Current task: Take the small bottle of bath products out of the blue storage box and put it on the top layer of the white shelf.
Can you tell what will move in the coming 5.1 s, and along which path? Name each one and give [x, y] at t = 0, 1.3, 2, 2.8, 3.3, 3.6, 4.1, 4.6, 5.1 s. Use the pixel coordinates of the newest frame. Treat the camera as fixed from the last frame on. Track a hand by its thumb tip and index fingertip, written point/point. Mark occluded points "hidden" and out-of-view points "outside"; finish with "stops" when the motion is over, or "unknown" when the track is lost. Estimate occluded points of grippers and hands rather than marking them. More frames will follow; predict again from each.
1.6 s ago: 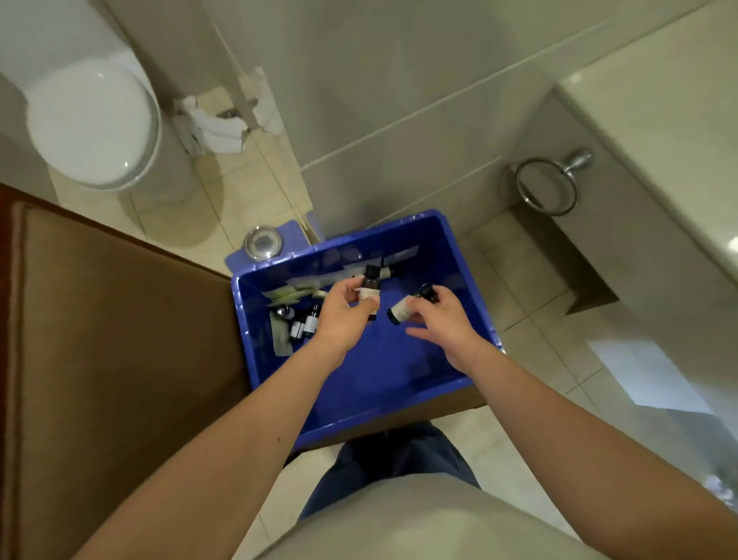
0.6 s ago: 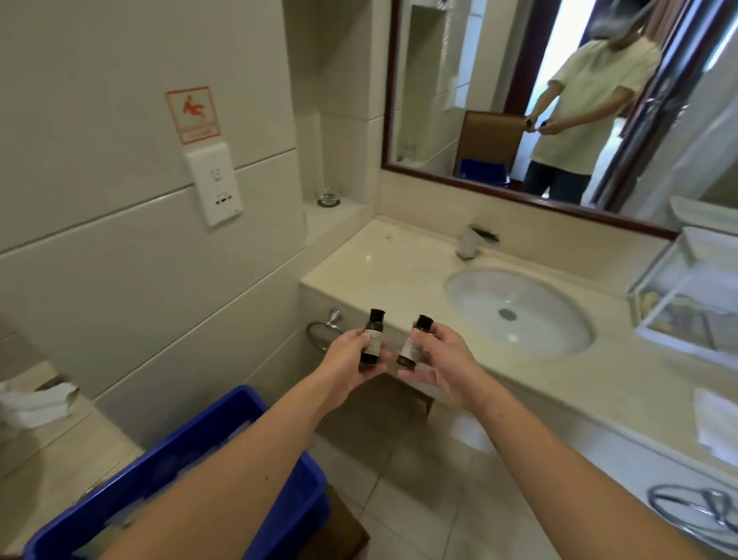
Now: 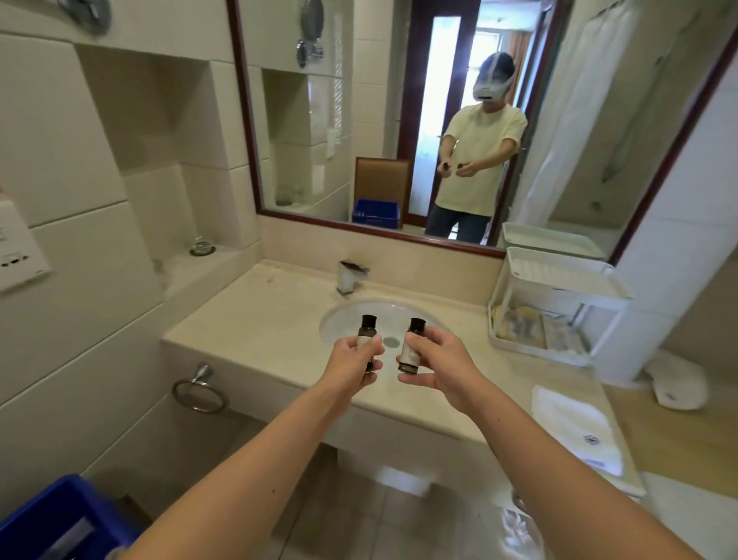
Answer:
small dark bottle with beige label: [367, 341] [509, 248] [524, 238] [519, 248] [517, 248] [519, 244] [518, 245] [518, 245] hidden
small dark bottle with beige label: [412, 346] [542, 257] [542, 242] [530, 248] [527, 249] [528, 247] [528, 245] [528, 245] hidden
left hand: [381, 337]/[382, 348] [520, 241]/[522, 253] [531, 235]/[526, 232] [520, 247]/[519, 239] [518, 248]/[517, 238] [517, 245]/[514, 233] [492, 250]/[487, 243] [418, 268]/[414, 262] [330, 319]/[320, 315]
right hand: [405, 335]/[403, 334] [540, 246]/[536, 247] [540, 237]/[543, 234] [526, 248]/[530, 239] [523, 250]/[527, 240] [526, 247]/[537, 238] [508, 252]/[513, 248] [432, 274]/[436, 268] [354, 316]/[348, 301]

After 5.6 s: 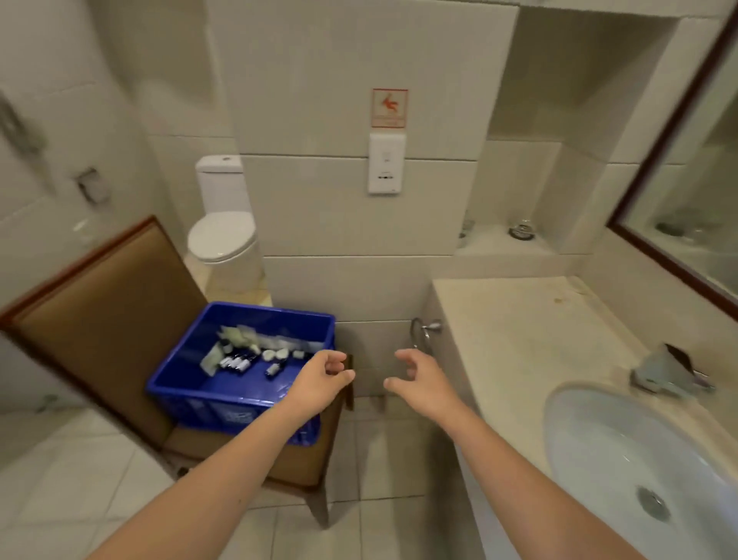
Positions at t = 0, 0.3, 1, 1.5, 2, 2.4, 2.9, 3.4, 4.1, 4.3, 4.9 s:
small dark bottle with beige label: [274, 369] [274, 369] [274, 369] [274, 369] [274, 369] [276, 367] [281, 371] [261, 361] [239, 328] [240, 320] [319, 371]
small dark bottle with beige label: [300, 354] [300, 354] [300, 354] [300, 354] [300, 354] [298, 353] [296, 363] [279, 363] [255, 332] [256, 332] [336, 398]
left hand: [353, 369]/[345, 355] [271, 350]/[269, 340] [219, 341]/[219, 335] [255, 338]/[254, 336] [270, 358]/[269, 353] [274, 367]/[274, 357] [278, 371]/[277, 365] [256, 355]/[262, 356] [228, 322]/[239, 320] [232, 317]/[239, 314] [308, 365]/[322, 364]
right hand: [382, 382]/[393, 353] [294, 357]/[306, 332] [254, 347]/[268, 330] [282, 339]/[291, 331] [295, 352]/[304, 346] [297, 356]/[302, 350] [294, 363]/[301, 363] [276, 360]/[282, 359] [254, 323]/[257, 329] [256, 320]/[258, 323] [338, 376]/[340, 379]

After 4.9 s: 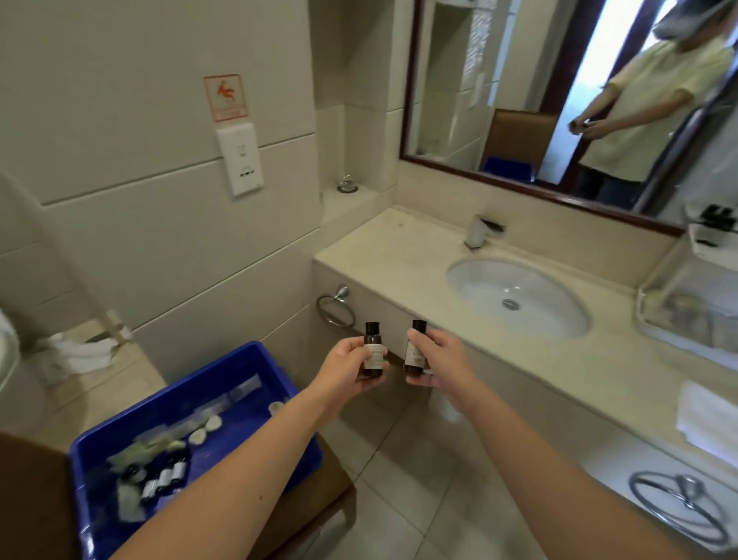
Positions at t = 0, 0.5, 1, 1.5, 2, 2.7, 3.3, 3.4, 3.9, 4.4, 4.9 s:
small dark bottle with beige label: [372, 350] [536, 342] [652, 332] [694, 300] [714, 276] outside outside outside [735, 234] stops
small dark bottle with beige label: [415, 349] [584, 342] [704, 347] outside outside outside outside outside outside stops
left hand: [368, 349]/[372, 342] [553, 340]/[541, 331] [668, 318]/[662, 320] [709, 287]/[705, 286] [734, 263]/[734, 264] outside outside outside outside outside [735, 224]/outside
right hand: [407, 332]/[405, 335] [582, 324]/[572, 331] [706, 325]/[691, 330] outside outside outside outside outside outside outside outside

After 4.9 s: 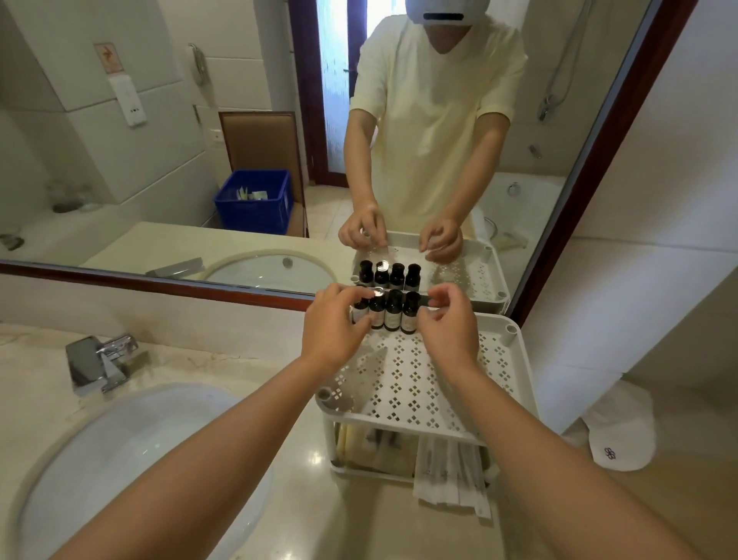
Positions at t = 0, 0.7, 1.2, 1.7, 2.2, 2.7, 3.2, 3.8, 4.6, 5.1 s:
left hand: [374, 314]/[374, 291] [178, 474]/[160, 443] outside unknown
right hand: [419, 310]/[426, 293] [202, 470]/[199, 437] outside unknown

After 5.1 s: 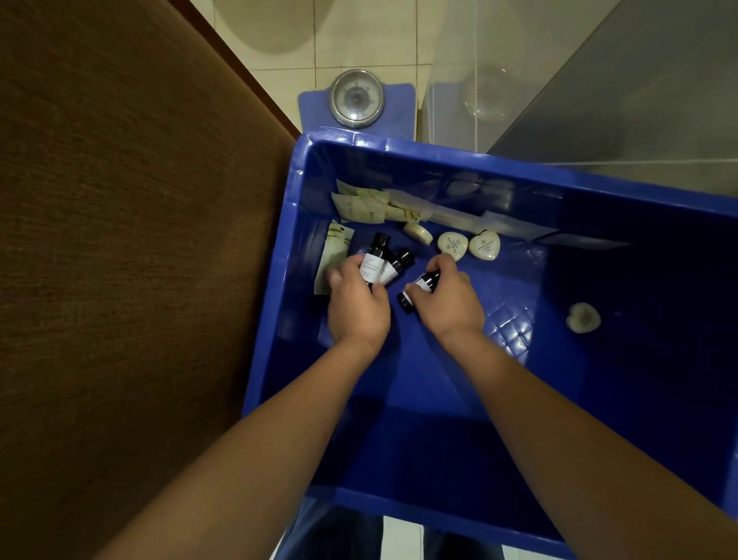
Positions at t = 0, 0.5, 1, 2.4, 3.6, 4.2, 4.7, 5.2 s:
small dark bottle with white label: [372, 262] [387, 271] [476, 330] hidden hidden hidden hidden hidden
small dark bottle with white label: [419, 290] [437, 312] [537, 370] hidden hidden hidden hidden hidden
left hand: [376, 278]/[361, 254] [388, 288]/[370, 272] [483, 362]/[473, 354] unknown
right hand: [410, 283]/[428, 269] [431, 309]/[437, 281] [537, 353]/[548, 323] unknown

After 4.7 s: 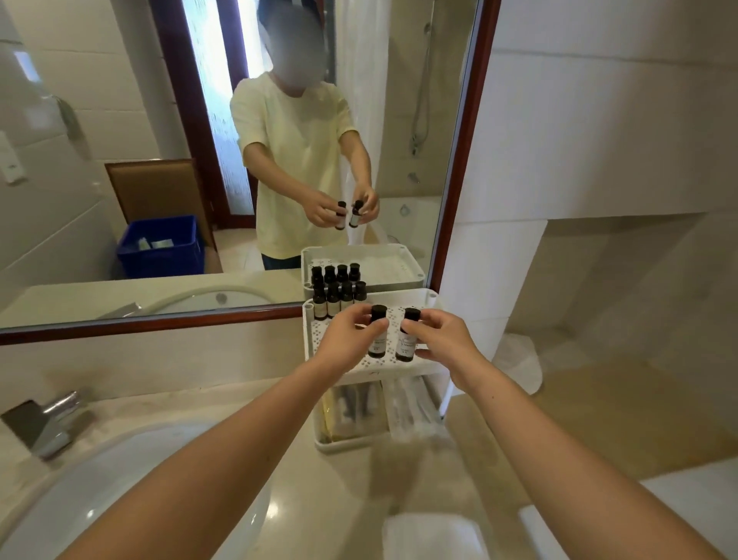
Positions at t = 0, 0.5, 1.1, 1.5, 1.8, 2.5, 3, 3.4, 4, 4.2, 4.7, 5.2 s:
small dark bottle with white label: [377, 331] [384, 295] [375, 298] [373, 297] [375, 295] [375, 297] [375, 297] hidden hidden hidden hidden hidden
small dark bottle with white label: [407, 335] [401, 298] [389, 296] [387, 294] [388, 294] [389, 296] [389, 296] hidden hidden hidden hidden hidden
left hand: [387, 317]/[386, 307] [391, 289]/[387, 282] [384, 289]/[378, 276] [379, 285]/[373, 272] [377, 285]/[369, 268] [314, 349]/[310, 336] outside outside unknown
right hand: [402, 321]/[403, 314] [397, 293]/[398, 286] [386, 295]/[384, 284] [384, 291]/[382, 280] [394, 290]/[391, 271] [342, 331]/[340, 313] outside outside unknown

